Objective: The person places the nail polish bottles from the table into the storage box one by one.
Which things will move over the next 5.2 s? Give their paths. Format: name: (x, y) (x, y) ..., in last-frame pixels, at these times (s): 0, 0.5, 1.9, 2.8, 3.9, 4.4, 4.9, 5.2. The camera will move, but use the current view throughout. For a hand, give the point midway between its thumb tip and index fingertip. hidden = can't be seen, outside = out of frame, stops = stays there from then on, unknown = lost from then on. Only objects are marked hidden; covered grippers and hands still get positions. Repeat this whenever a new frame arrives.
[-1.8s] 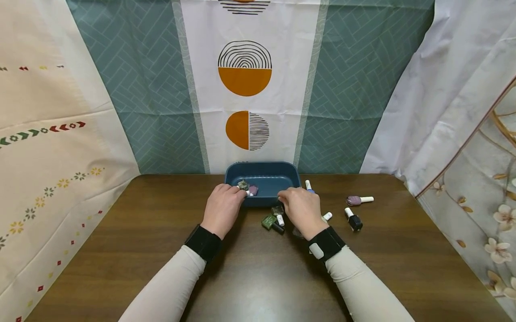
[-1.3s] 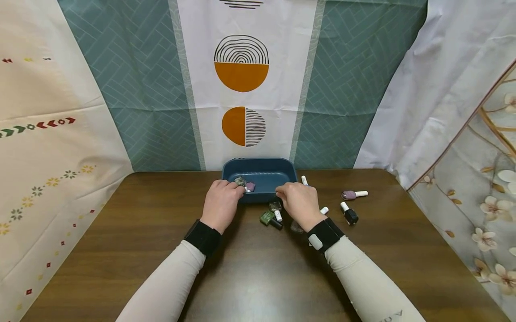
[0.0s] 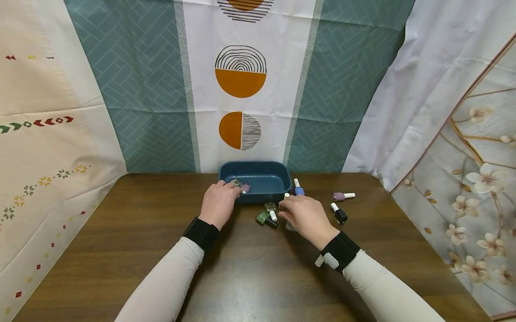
green nail polish bottle with black cap: (265, 219) (265, 219) (265, 220) (271, 203) (266, 185) (263, 190) (259, 192) (259, 192)
right hand: (277, 212) (275, 224) (273, 226) (280, 209) (273, 189) (269, 190) stops

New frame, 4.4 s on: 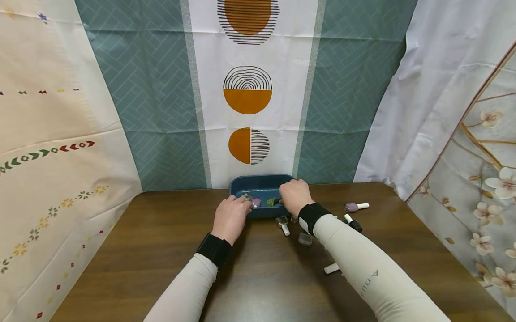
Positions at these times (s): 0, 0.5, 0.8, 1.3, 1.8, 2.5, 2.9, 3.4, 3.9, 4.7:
right hand: (279, 202) (277, 204) (277, 205) (278, 206) (278, 202) (275, 197) (277, 198) (281, 204) (289, 213) (308, 234)

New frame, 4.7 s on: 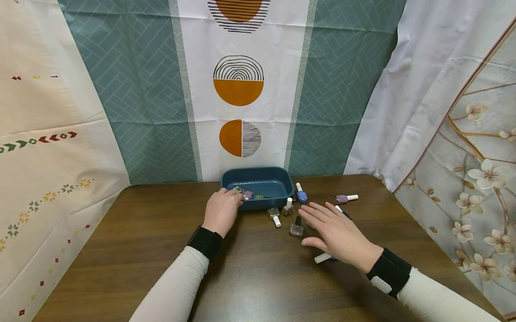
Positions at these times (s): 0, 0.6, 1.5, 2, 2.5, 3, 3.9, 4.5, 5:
purple nail polish bottle with white cap: (328, 257) (328, 257) (330, 252) (331, 252) (329, 251) (323, 246) (303, 214) (286, 194) (276, 186)
right hand: (299, 227) (313, 245) (320, 254) (325, 257) (328, 258) (323, 252) (301, 219) (285, 200) (275, 191)

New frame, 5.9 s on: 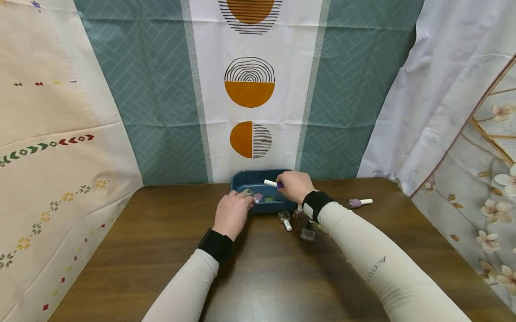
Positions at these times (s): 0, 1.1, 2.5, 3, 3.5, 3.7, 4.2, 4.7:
purple nail polish bottle with white cap: (277, 184) (274, 190) (274, 195) stops
right hand: (276, 189) (274, 194) (275, 197) (274, 195) (279, 183) (289, 182) (319, 189) (334, 196)

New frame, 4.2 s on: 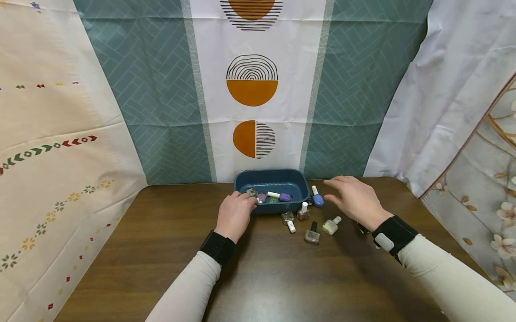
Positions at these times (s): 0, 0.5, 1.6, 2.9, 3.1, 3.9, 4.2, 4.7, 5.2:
black nail polish bottle with white cap: (362, 228) (362, 228) (362, 222) (362, 222) (362, 222) (357, 217) (351, 213) (340, 203) (320, 188)
right hand: (323, 190) (339, 197) (355, 225) (360, 225) (360, 225) (355, 221) (349, 216) (338, 205) (318, 189)

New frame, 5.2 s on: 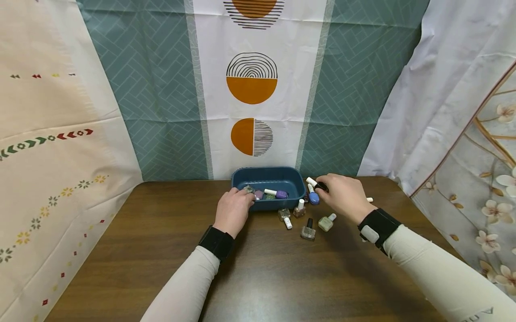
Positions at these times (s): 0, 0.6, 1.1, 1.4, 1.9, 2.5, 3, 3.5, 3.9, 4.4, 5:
black nail polish bottle with white cap: (318, 185) (296, 176) (290, 178) (290, 181) (287, 185) (288, 190) (289, 190) (292, 193) stops
right hand: (315, 186) (293, 179) (292, 185) (292, 188) (290, 189) (291, 191) (290, 193) (289, 182) (301, 174) (313, 182) (311, 196)

